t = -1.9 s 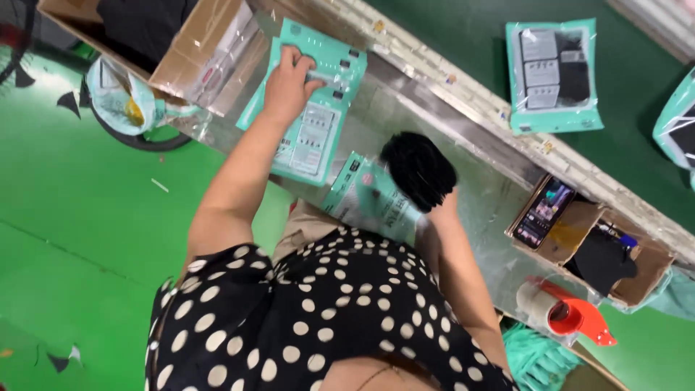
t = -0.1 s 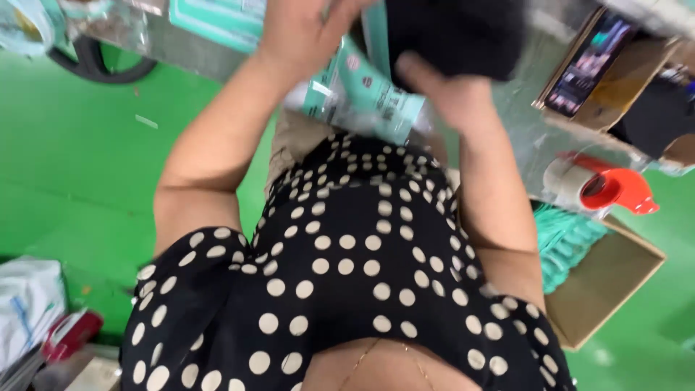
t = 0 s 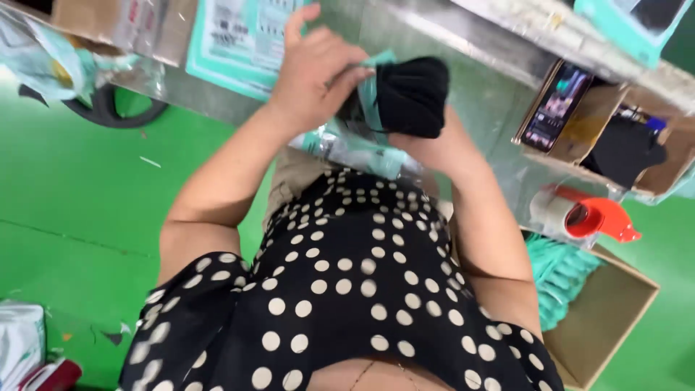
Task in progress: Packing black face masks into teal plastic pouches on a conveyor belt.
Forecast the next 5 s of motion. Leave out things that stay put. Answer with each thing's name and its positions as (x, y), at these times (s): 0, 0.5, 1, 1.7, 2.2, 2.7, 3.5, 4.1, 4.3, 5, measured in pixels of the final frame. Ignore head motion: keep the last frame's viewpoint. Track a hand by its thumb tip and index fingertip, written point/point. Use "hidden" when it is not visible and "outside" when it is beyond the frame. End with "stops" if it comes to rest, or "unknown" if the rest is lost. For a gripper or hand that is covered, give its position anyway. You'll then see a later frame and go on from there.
teal plastic pouch: (361, 98) (371, 110) (399, 119) (444, 55) (537, 65) (537, 65) (511, 67) (503, 76) (488, 54) outside
stack of black face masks: (407, 98) (403, 106) (398, 115) (430, 58) (537, 55) (537, 55) (516, 62) (505, 61) (470, 62) hidden
left hand: (362, 65)/(359, 58) (380, 88)/(387, 81) (386, 99)/(383, 91) (366, 97)/(371, 51) unknown
right hand: (392, 120)/(396, 87) (377, 126)/(378, 117) (393, 97)/(394, 86) (494, 74)/(495, 87) unknown

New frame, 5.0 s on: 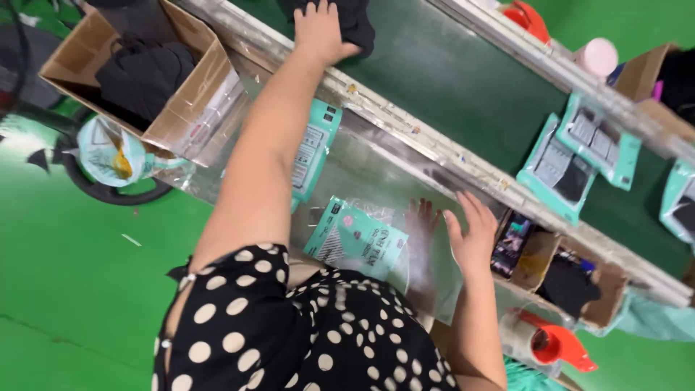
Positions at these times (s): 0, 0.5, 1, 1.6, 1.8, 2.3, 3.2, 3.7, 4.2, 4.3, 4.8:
teal plastic pouch: (309, 147) (309, 147) (309, 147) (306, 159) (311, 159) (375, 196) (404, 231) (413, 242) (609, 172) stops
stack of black face masks: (342, 24) (402, 83) (414, 219) (410, 221) (411, 217) (426, 211) (375, 224) (378, 234) hidden hidden hidden
stack of black face masks: hidden hidden hidden hidden hidden hidden hidden hidden hidden (355, 8) (425, 212)
left hand: (344, 36)/outside (389, 101)/(402, 97) (389, 256)/(408, 193) (309, 126)/(307, 116) (314, 139)/(306, 131) (372, 223)/(380, 220) (396, 214)/(392, 202) (397, 215)/(391, 209) unknown
right hand: (444, 212)/(460, 192) (437, 225)/(477, 204) (397, 238)/(456, 206) (407, 232)/(414, 214) (412, 227)/(408, 209) (415, 214)/(421, 200) (400, 236)/(407, 223) (401, 226)/(406, 226) (453, 223)/(449, 219) (441, 227)/(440, 221) (425, 226)/(441, 202)

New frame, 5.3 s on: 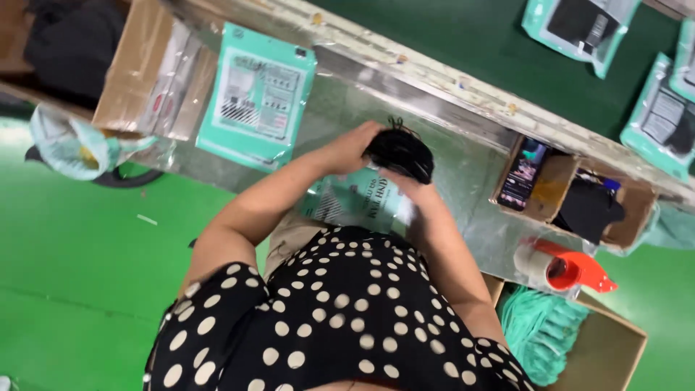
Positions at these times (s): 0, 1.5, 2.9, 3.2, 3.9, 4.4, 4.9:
teal plastic pouch: (261, 95) (368, 157) (589, 50) stops
teal plastic pouch: hidden (286, 96) (286, 96) (286, 96) (286, 96) (280, 106) (372, 114)
stack of black face masks: (400, 154) (377, 157) hidden hidden hidden hidden hidden
stack of black face masks: hidden hidden hidden hidden (389, 141) (390, 170) (422, 144)
left hand: (363, 142)/(378, 120) (375, 130)/(376, 127) unknown
right hand: (382, 170)/(384, 148) (383, 171)/(382, 166) (434, 151)/(436, 144) (418, 156)/(425, 146) (390, 168)/(416, 134) (400, 164)/(402, 150) (398, 163)/(401, 150)

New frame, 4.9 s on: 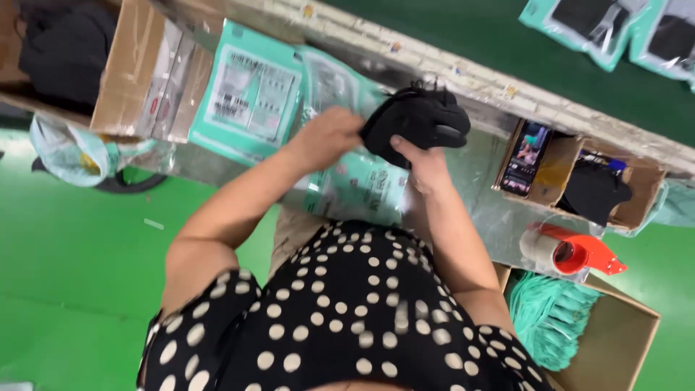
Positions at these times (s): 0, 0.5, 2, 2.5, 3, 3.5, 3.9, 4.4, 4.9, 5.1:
teal plastic pouch: (337, 98) (352, 133) (361, 179) (365, 174) (385, 159) (603, 77) stops
stack of black face masks: (415, 124) (412, 139) (355, 179) (356, 177) (359, 156) hidden hidden hidden hidden hidden
left hand: (349, 148)/(351, 143) (366, 121)/(362, 84) (377, 152)/(372, 145) (375, 152)/(366, 143) (355, 130)/(353, 117) (366, 176)/(370, 150) (345, 167)/(339, 146) (332, 171)/(325, 152) stops
right hand: (390, 146)/(393, 132) (382, 154)/(387, 131) (382, 154)/(382, 147) (390, 156)/(391, 151) (411, 153)/(417, 152) (396, 144)/(399, 139) (380, 135)/(383, 131) (369, 135)/(372, 133) stops

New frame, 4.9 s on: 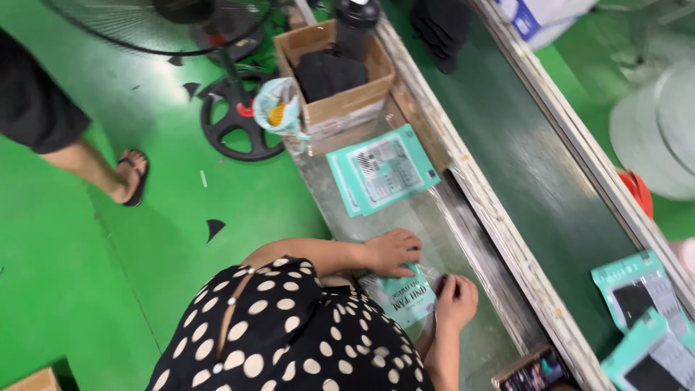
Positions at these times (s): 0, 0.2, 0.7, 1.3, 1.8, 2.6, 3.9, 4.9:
teal plastic pouch: (386, 168) (386, 168) (386, 168) (386, 168) (386, 168) (386, 168) (386, 168) (384, 187)
stack of black face masks: (440, 28) (440, 28) (440, 28) (440, 28) (440, 28) (440, 28) (458, 284) (415, 281)
left hand: (409, 277)/(414, 262) (407, 277)/(412, 261) (370, 234)/(372, 210) (338, 254)/(346, 200) (328, 255)/(340, 201) (334, 236)/(337, 202) (432, 266)/(463, 262) (410, 182)/(411, 175)
right hand: (452, 276)/(453, 278) (449, 276)/(451, 277) (450, 272)/(452, 272) (488, 257)/(528, 237) (480, 261)/(523, 241) (468, 263)/(507, 248) (445, 281)/(477, 269) (423, 283)/(436, 270)

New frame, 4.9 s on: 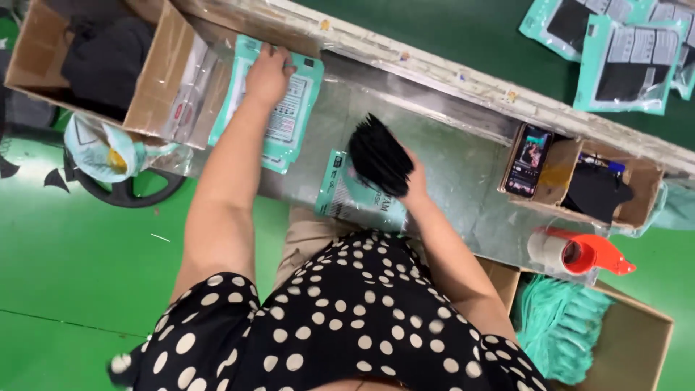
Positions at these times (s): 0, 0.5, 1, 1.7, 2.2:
teal plastic pouch: (276, 98) (322, 118) (341, 149) (329, 175) (333, 129)
stack of black face masks: (380, 157) (411, 128) (384, 143) (310, 196) (293, 142)
left hand: (294, 68)/(289, 59) (347, 158)/(357, 153) (358, 123)/(355, 120) (353, 145)/(346, 144) (269, 109)/(256, 89)
right hand: (385, 156)/(388, 133) (389, 145)/(391, 135) (380, 162)/(378, 151) (363, 143)/(364, 143) (386, 113)/(389, 118)

